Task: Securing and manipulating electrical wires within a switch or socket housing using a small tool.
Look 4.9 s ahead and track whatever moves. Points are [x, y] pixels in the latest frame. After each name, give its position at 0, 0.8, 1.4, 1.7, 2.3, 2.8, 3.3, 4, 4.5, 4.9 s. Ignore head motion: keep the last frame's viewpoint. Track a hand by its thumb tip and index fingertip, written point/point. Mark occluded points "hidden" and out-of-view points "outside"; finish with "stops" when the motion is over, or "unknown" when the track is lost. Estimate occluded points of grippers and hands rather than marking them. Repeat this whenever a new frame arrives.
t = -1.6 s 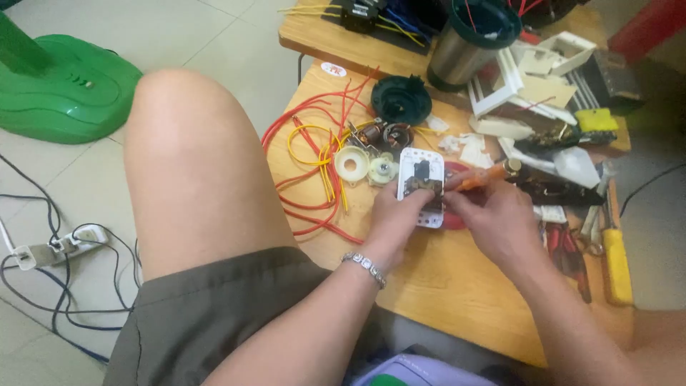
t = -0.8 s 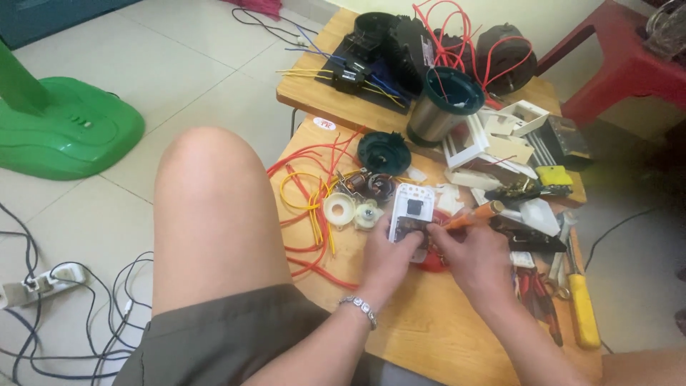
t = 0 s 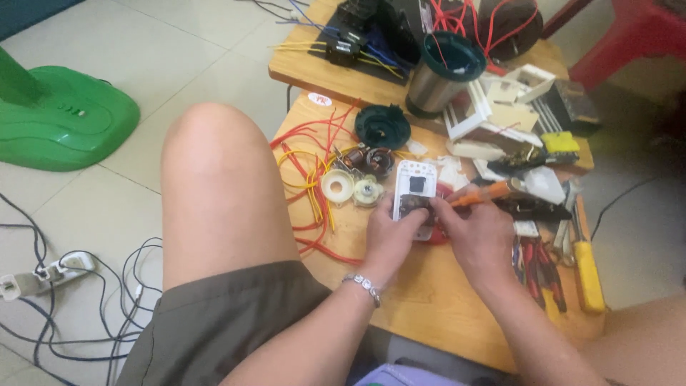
white electrical socket housing: [415, 199] [418, 209] [420, 211] [421, 209] [419, 209] [419, 208] [421, 208] [421, 209] [430, 201] [431, 207]
orange tester screwdriver: [479, 194] [462, 217] [477, 209] [473, 210] [481, 215] [485, 205] [485, 209] [486, 209] [487, 229] [479, 206]
left hand: [432, 210]/[415, 197] [443, 220]/[426, 215] [441, 221]/[428, 215] [442, 220]/[429, 216] [439, 220]/[428, 214] [435, 218]/[425, 213] [441, 218]/[428, 214] [439, 221]/[426, 215] [457, 210]/[433, 210] [443, 215]/[435, 209]
right hand: [436, 204]/[447, 211] [441, 222]/[443, 226] [444, 213]/[450, 229] [441, 210]/[454, 226] [449, 212]/[450, 221] [448, 215]/[449, 216] [452, 210]/[456, 221] [455, 209]/[457, 221] [444, 221]/[455, 228] [452, 218]/[461, 223]

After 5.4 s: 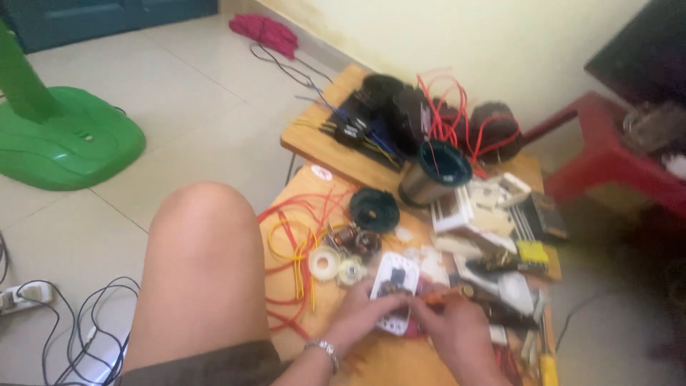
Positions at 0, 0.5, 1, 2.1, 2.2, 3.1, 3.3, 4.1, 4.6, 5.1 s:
white electrical socket housing: [394, 292] [392, 295] [389, 299] [398, 303] [399, 304] [399, 305] [391, 294] [377, 275] [384, 284] [390, 290]
orange tester screwdriver: [442, 297] [454, 303] [460, 306] [467, 298] [469, 298] [467, 292] [478, 296] [394, 288] [396, 291] [430, 282]
left hand: [403, 300]/[399, 295] [420, 312]/[403, 302] [414, 300]/[396, 295] [416, 309]/[401, 302] [414, 310]/[399, 303] [407, 295]/[402, 300] [400, 291]/[393, 293] [386, 274]/[383, 275] [397, 287]/[390, 285] [398, 283]/[394, 286]
right hand: [413, 304]/[421, 308] [411, 305]/[417, 303] [422, 307]/[422, 309] [433, 309]/[434, 309] [436, 310]/[435, 307] [433, 306]/[432, 302] [444, 301]/[444, 297] [388, 322]/[391, 314] [389, 328]/[397, 325] [410, 307]/[412, 305]

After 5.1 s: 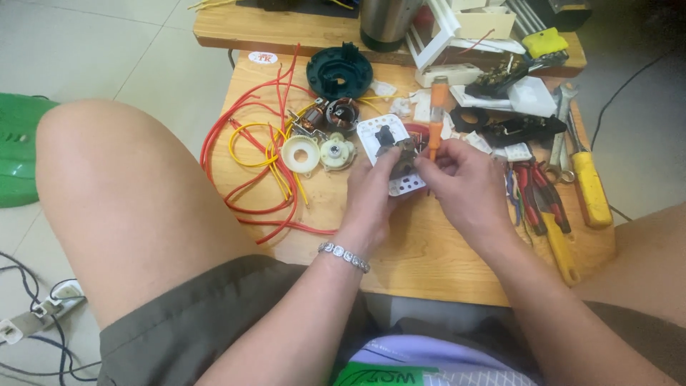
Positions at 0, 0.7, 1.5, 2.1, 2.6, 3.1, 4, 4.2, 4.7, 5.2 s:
orange tester screwdriver: [435, 127] [423, 131] [426, 134] [435, 132] [477, 121] [464, 128] [472, 128] [458, 125] [467, 136] [474, 137]
left hand: [397, 140]/[397, 151] [410, 149]/[402, 151] [415, 154]/[403, 155] [410, 146]/[403, 152] [396, 141]/[396, 150] stops
right hand: [421, 163]/[423, 161] [414, 164]/[417, 162] [413, 175]/[421, 162] [417, 174]/[428, 159] [444, 147]/[445, 136] [427, 158]/[428, 145] [437, 148]/[439, 138] [432, 160]/[434, 151] [436, 150]/[440, 144] [443, 147]/[444, 145]

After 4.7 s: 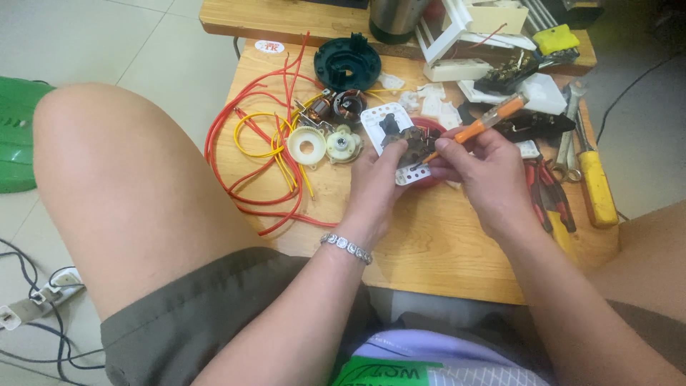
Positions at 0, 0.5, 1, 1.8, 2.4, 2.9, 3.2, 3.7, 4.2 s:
orange tester screwdriver: [475, 129] [482, 129] [480, 133] [480, 132] [480, 130] [449, 128] [431, 141] [453, 127] [459, 124]
right hand: [443, 142]/[447, 136] [450, 139]/[451, 137] [450, 140]/[451, 138] [448, 138]/[449, 136] [447, 135]/[450, 132] [429, 155]/[428, 150] [407, 172]/[420, 166] [436, 158]/[430, 154] [429, 156]/[429, 146]

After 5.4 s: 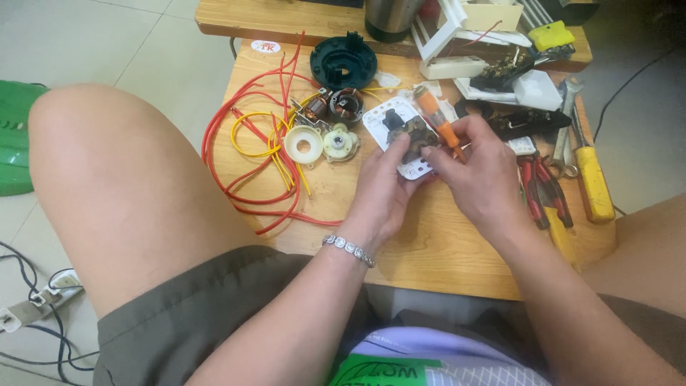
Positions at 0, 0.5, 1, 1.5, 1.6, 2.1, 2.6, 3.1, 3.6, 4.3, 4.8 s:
white electrical socket housing: [402, 136] [401, 138] [411, 133] [421, 124] [419, 123] [416, 119] [418, 118] [426, 126] [425, 135] [413, 139] [400, 144]
orange tester screwdriver: [442, 125] [442, 126] [440, 126] [448, 123] [449, 122] [464, 112] [464, 108] [467, 116] [467, 121] [507, 85] [499, 119]
left hand: [403, 129]/[410, 136] [426, 142]/[406, 128] [434, 133]/[383, 107] [433, 127]/[396, 94] [426, 123]/[396, 95] [419, 118]/[398, 92] [428, 131]/[393, 91] [442, 146]/[409, 96] [440, 133]/[412, 111] [411, 145]/[398, 126] [405, 154]/[397, 138]
right hand: [425, 153]/[441, 141] [428, 155]/[441, 143] [424, 150]/[439, 120] [422, 143]/[449, 107] [422, 149]/[449, 111] [429, 141]/[445, 106] [447, 132]/[448, 105] [448, 131]/[449, 121] [444, 135]/[449, 133] [501, 105]/[484, 107] [494, 130]/[484, 103]

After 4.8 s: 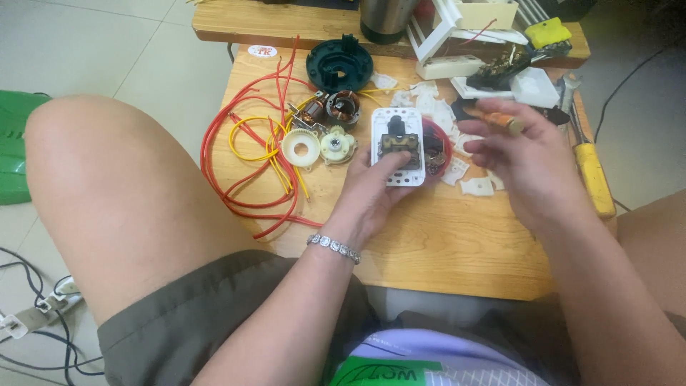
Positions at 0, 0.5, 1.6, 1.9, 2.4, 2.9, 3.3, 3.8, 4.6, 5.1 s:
white electrical socket housing: [398, 146] [389, 142] [392, 144] [387, 141] [364, 148] [363, 156] stops
orange tester screwdriver: [495, 119] [455, 170] [444, 173] [434, 165] [408, 169] [406, 178] [401, 181] [395, 175] [403, 175] [401, 172]
left hand: [402, 157]/[394, 140] [400, 153]/[391, 141] [409, 161]/[397, 144] [404, 160]/[392, 141] [385, 164]/[364, 143] [376, 173]/[358, 153] [374, 173]/[360, 150] [373, 171]/[361, 151] [375, 166]/[356, 149] [373, 169]/[353, 152]
right hand: [490, 130]/[480, 103] [462, 195]/[452, 166] [455, 182]/[448, 169] [448, 171]/[444, 159] [426, 174]/[419, 171] [418, 184]/[408, 180] [421, 186]/[410, 180] [412, 177]/[406, 173] [412, 172]/[407, 173] [417, 171]/[401, 163]

